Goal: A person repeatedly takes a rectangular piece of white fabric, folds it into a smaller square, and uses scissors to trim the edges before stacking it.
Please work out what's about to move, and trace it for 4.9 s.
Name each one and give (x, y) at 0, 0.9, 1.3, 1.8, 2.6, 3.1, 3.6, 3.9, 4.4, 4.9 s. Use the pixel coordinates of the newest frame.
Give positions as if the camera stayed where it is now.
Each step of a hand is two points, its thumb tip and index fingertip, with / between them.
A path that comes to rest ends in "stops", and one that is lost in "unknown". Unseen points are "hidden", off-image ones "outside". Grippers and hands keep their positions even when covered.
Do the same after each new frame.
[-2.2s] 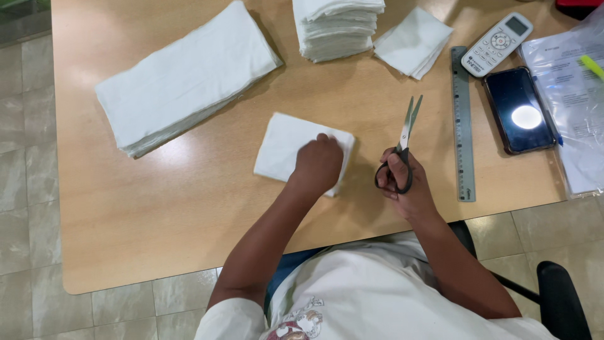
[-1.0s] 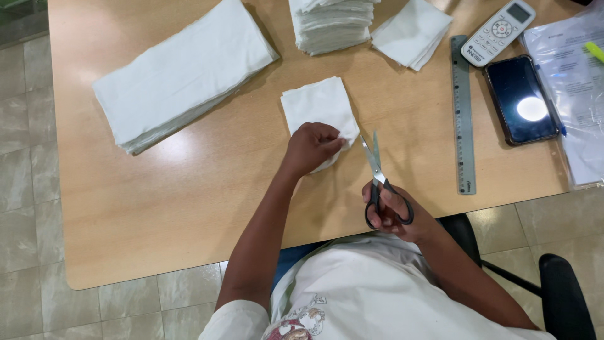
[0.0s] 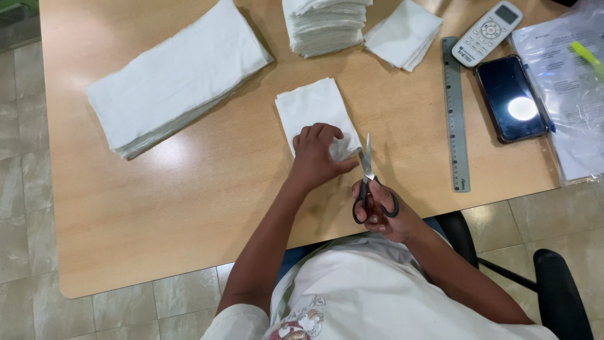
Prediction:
black-handled scissors: (369, 176) (367, 169) (370, 166) (369, 158) (369, 145) (369, 136) (366, 131) (367, 128) (393, 124) (359, 149)
white fabric piece: (318, 123) (319, 123) (322, 123) (327, 123) (334, 126) (335, 130) (332, 143) (330, 143) (322, 131) (319, 121)
left hand: (354, 162)/(341, 140) (348, 148)/(347, 124) (345, 148)/(349, 125) (348, 152)/(356, 127) (346, 155)/(358, 134) (340, 163)/(354, 140) (332, 175)/(345, 156) (335, 177)/(345, 160) (371, 184)/(354, 140) (362, 142)/(367, 116)
right hand: (371, 178)/(353, 194) (369, 171)/(352, 187) (374, 168)/(358, 185) (376, 157)/(356, 175) (374, 144)/(354, 162) (376, 129)/(360, 151) (377, 125)/(358, 149) (370, 130)/(358, 154) (370, 148)/(389, 136) (370, 181)/(373, 172)

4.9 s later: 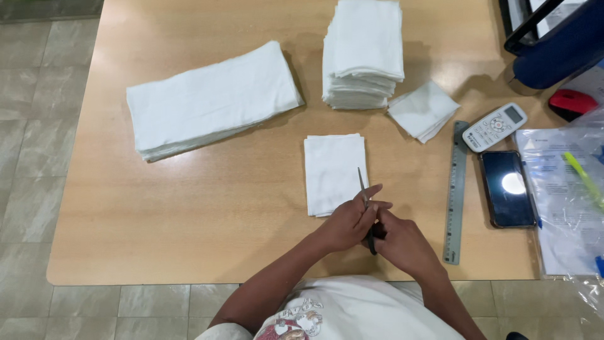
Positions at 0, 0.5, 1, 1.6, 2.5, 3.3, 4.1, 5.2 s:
black-handled scissors: (366, 208) (400, 181) (405, 171) (416, 185) stops
white fabric piece: (336, 175) (340, 175) (353, 185) (376, 116) (373, 49) stops
white fabric piece: (214, 100) (214, 100) (214, 100) (214, 100) (214, 100) (210, 103) (214, 104) (225, 109)
left hand: (371, 204)/(379, 180) (341, 178)/(318, 154) (342, 178)/(336, 166) (359, 106)/(355, 93) (304, 87)/(281, 66) (274, 98)/(274, 96) (252, 94)/(258, 92) (255, 132)/(263, 127)
right hand: (370, 238)/(374, 230) (400, 201)/(413, 190) (397, 189)/(409, 175) (388, 114)/(401, 94) (374, 98)/(385, 85) (296, 90)/(294, 88) (283, 93)/(277, 90) (304, 114)/(302, 105)

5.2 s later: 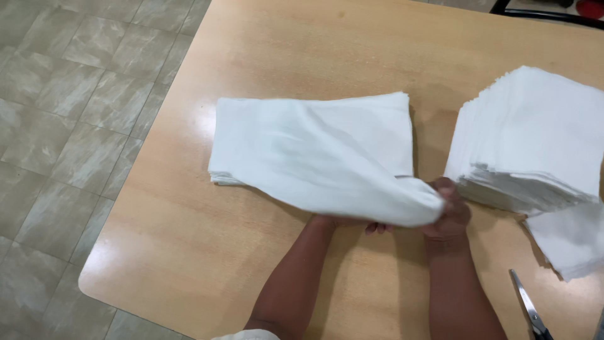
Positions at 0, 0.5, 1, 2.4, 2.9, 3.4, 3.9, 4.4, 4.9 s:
white fabric piece: (326, 161) (388, 231) (403, 305) (384, 297) (385, 301) (384, 287) (424, 307) (421, 303) (420, 300)
left hand: (361, 209)/(373, 207) (338, 218)/(343, 217) (331, 275)/(318, 252) (328, 277)/(324, 265) (328, 278)/(323, 265) (328, 278)/(323, 265) (417, 294)/(408, 274) (388, 291)/(385, 284) (410, 321)/(401, 304)
right hand: (424, 199)/(424, 186) (505, 262)/(513, 262) outside outside outside/(469, 336) (455, 279)/(468, 273) outside/(471, 329) (466, 336)/(465, 324) (443, 323)/(449, 323)

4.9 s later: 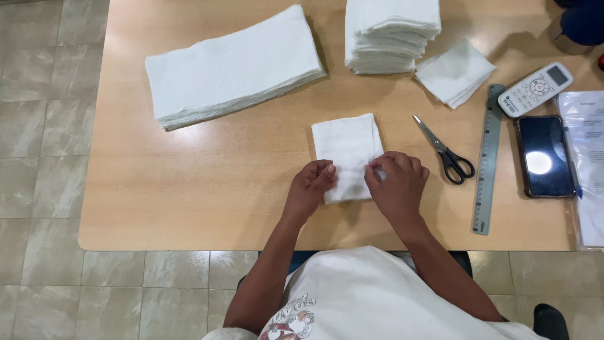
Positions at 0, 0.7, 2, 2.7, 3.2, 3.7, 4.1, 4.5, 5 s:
white fabric piece: (347, 158) (327, 162) (317, 164) (316, 162) (322, 163) (321, 163) (317, 164) (324, 163) (347, 159)
left hand: (333, 165)/(332, 164) (287, 171)/(276, 155) (327, 169)/(320, 148) (317, 165)/(316, 145) (382, 170)/(367, 133) (386, 179)/(366, 135) (279, 163)/(244, 153) (282, 167)/(278, 166) (320, 147)/(318, 139)
right hand: (368, 168)/(374, 168) (325, 193)/(322, 187) (326, 157)/(331, 150) (348, 146)/(343, 142) (370, 122)/(379, 120) (390, 150)/(398, 139) (352, 180)/(362, 150) (362, 180)/(361, 159) (368, 151)/(363, 137)

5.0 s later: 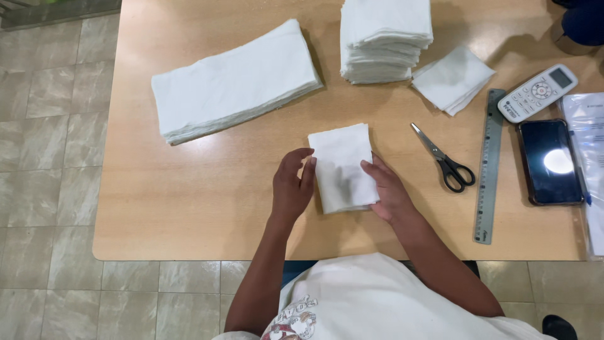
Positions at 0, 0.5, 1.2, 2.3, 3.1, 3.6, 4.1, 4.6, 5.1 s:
black-handled scissors: (441, 158) (441, 158) (445, 158) (448, 170) (391, 189) (400, 187) (399, 184) (399, 182) (397, 196)
white fabric piece: (343, 168) (345, 168) (327, 149) (338, 151) (337, 153) (337, 148) (335, 148) (337, 150) (346, 150)
left hand: (315, 159)/(313, 151) (352, 186)/(339, 155) (328, 193)/(328, 172) (332, 178)/(330, 182) (331, 178)/(334, 178) (374, 182)/(363, 161) (367, 162)/(366, 158) (370, 174)/(368, 168) (374, 182)/(373, 177)
right hand: (365, 160)/(360, 146) (383, 170)/(396, 142) (448, 179)/(448, 164) (450, 193)/(461, 198) (412, 191)/(379, 205) (431, 188)/(389, 203) (423, 184)/(387, 199) (420, 181)/(388, 196) (408, 198)/(385, 208)

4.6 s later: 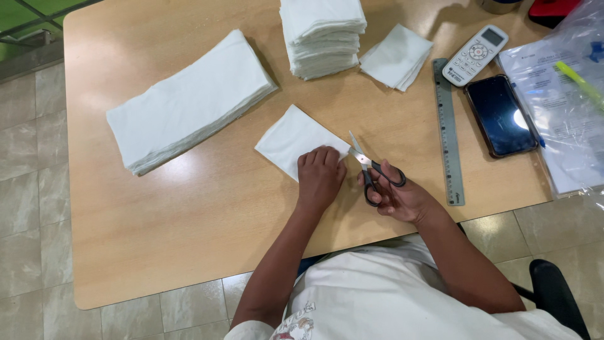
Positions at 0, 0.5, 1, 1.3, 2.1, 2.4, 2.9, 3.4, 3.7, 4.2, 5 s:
black-handled scissors: (366, 163) (368, 177) (365, 178) (364, 179) (358, 170) (355, 167) (358, 163) (362, 150) (368, 150) (382, 163) (384, 181)
white fabric piece: (302, 145) (310, 143) (314, 145) (314, 145) (318, 147) (319, 150) (320, 152) (326, 158) (328, 162) (302, 164) (313, 138)
left hand: (339, 161)/(335, 156) (344, 168)/(342, 164) (343, 174)/(343, 168) (340, 171)/(341, 166) (332, 172)/(332, 172) (325, 172)/(324, 170) (321, 172)/(317, 171) (323, 179)/(320, 175) (326, 185)/(324, 180) (344, 159)/(315, 137) (340, 154)/(337, 154)
right hand: (385, 157)/(359, 179) (378, 176)/(359, 191) (369, 178)/(353, 193) (364, 182)/(355, 195) (360, 171)/(352, 185) (353, 168)/(346, 182) (354, 163)/(350, 177) (359, 153)/(353, 168) (363, 153)/(359, 165) (370, 173)/(369, 177) (381, 192)/(373, 199)

